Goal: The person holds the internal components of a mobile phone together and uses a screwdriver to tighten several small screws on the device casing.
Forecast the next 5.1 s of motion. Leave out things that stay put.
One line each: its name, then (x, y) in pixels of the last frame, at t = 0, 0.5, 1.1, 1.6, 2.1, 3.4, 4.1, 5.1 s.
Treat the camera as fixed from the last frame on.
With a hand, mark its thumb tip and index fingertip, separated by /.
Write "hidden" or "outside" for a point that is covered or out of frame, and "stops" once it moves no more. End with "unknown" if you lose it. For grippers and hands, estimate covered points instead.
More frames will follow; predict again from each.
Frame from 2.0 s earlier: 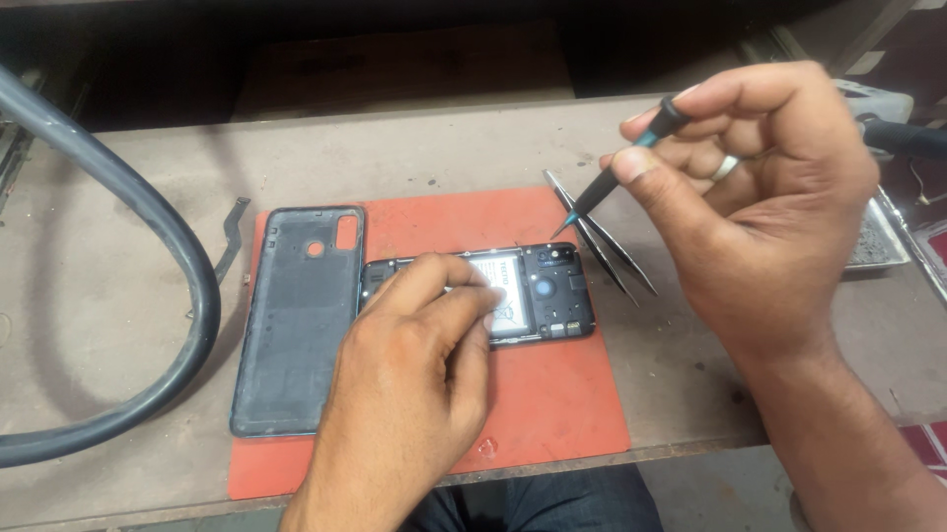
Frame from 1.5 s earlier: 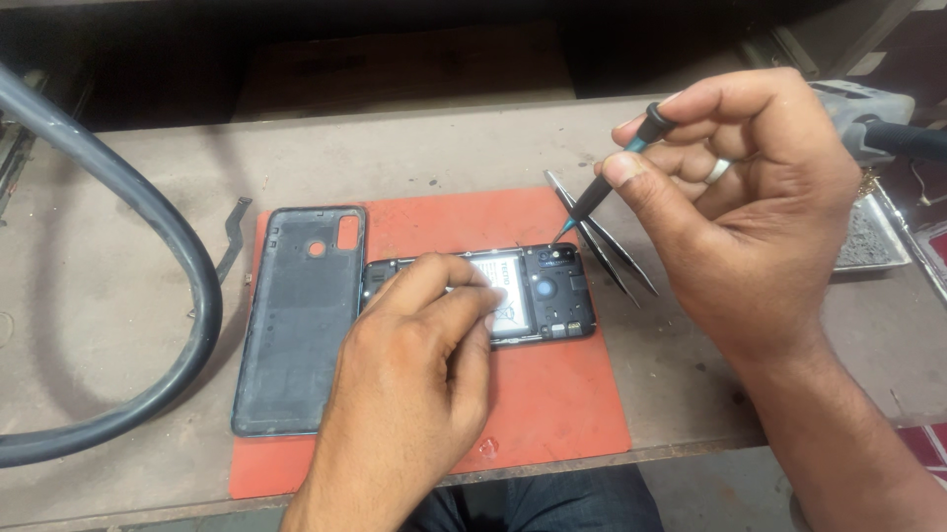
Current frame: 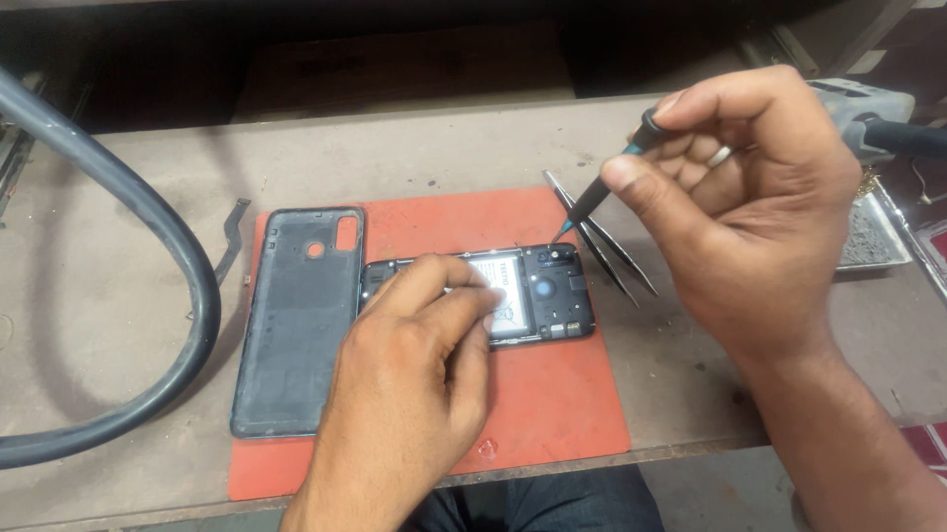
black and teal precision screwdriver: (607, 179) (603, 174) (584, 201) (578, 202) (574, 213) stops
right hand: (614, 161)/(658, 107) (612, 167)/(659, 110) (596, 179)/(638, 122) (591, 183)/(625, 130) (582, 205)/(616, 160) (606, 192)/(633, 166) (589, 200)/(622, 157) (601, 196)/(629, 165)

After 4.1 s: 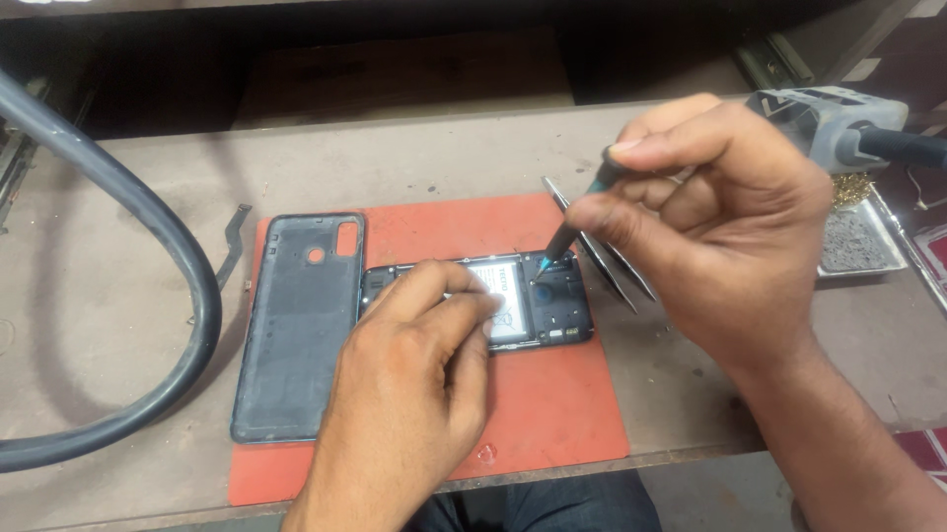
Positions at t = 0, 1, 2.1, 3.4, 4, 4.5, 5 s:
right hand: (589, 205)/(622, 163) (602, 201)/(629, 171) (600, 204)/(607, 164) (614, 199)/(626, 163) (604, 210)/(612, 164) (584, 218)/(602, 145) (579, 219)/(596, 135)

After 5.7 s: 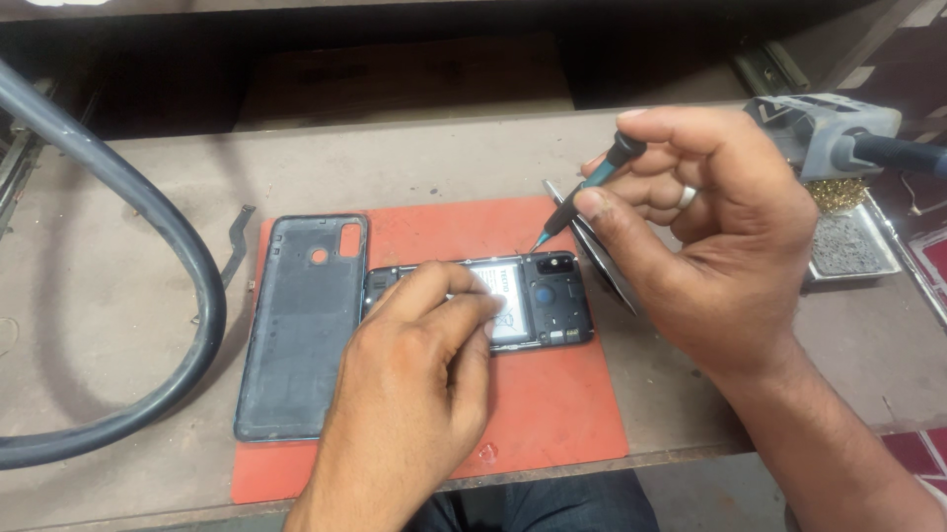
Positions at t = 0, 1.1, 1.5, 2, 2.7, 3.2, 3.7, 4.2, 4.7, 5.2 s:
right hand: (593, 192)/(632, 122) (581, 190)/(603, 145) (578, 192)/(594, 145) (593, 186)/(606, 148) (596, 180)/(616, 141) (603, 185)/(628, 147) (605, 187)/(617, 150) (602, 187)/(610, 149) (607, 177)/(614, 139) (607, 177)/(626, 135)

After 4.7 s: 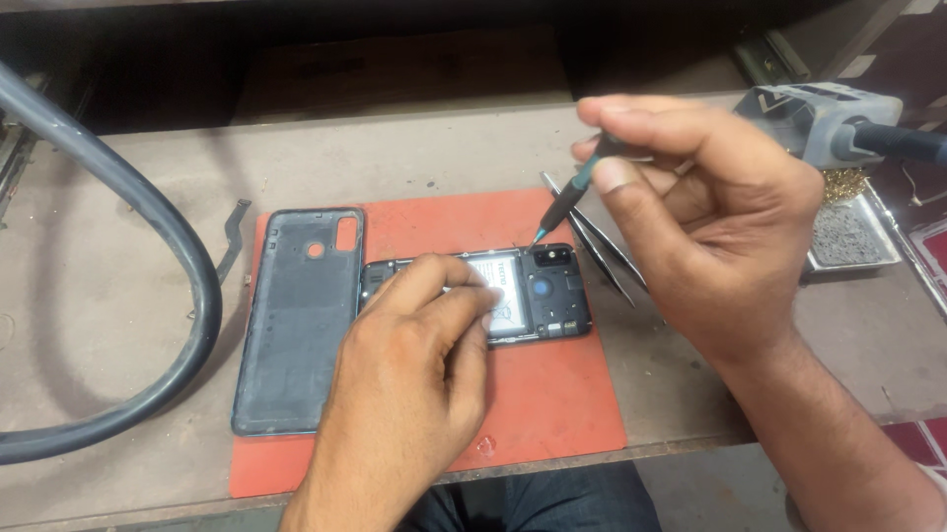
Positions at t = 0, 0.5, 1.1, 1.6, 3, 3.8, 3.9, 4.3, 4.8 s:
black and teal precision screwdriver: (573, 191) (577, 188) (584, 192) (580, 189) (580, 192) (593, 189) (600, 181) (657, 165) (683, 178)
right hand: (605, 168)/(612, 129) (605, 168)/(624, 126) (608, 169)/(644, 136) (614, 171)/(642, 139) (590, 170)/(623, 121) (621, 167)/(682, 80) (631, 161)/(699, 72) (683, 123)/(712, 70) (701, 165)/(742, 167)

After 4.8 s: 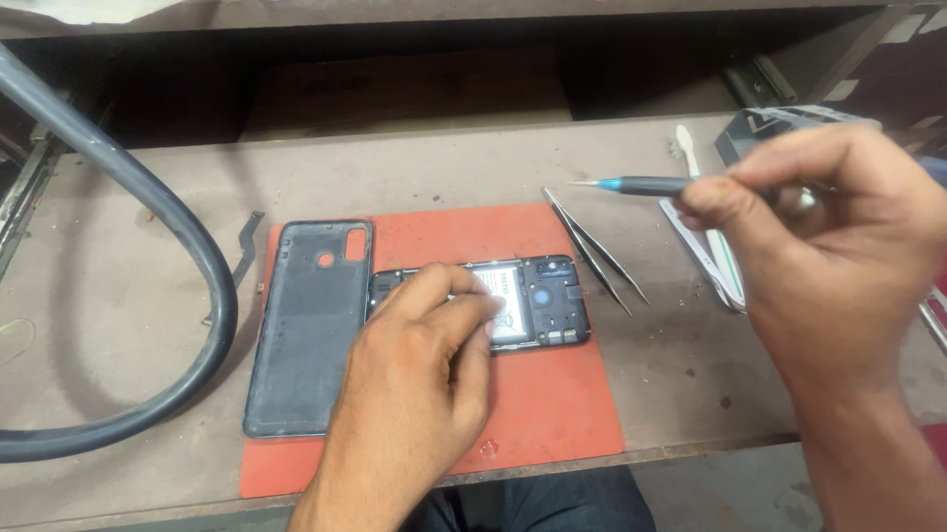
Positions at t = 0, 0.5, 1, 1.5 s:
black and teal precision screwdriver: (681, 186) (660, 254) (622, 227) (622, 227)
metal tweezers: (593, 248) (593, 248) (587, 245) (631, 196)
right hand: (697, 174)/(735, 176) (655, 267)/(674, 259) (595, 284)/(598, 215) (632, 244)/(619, 197)

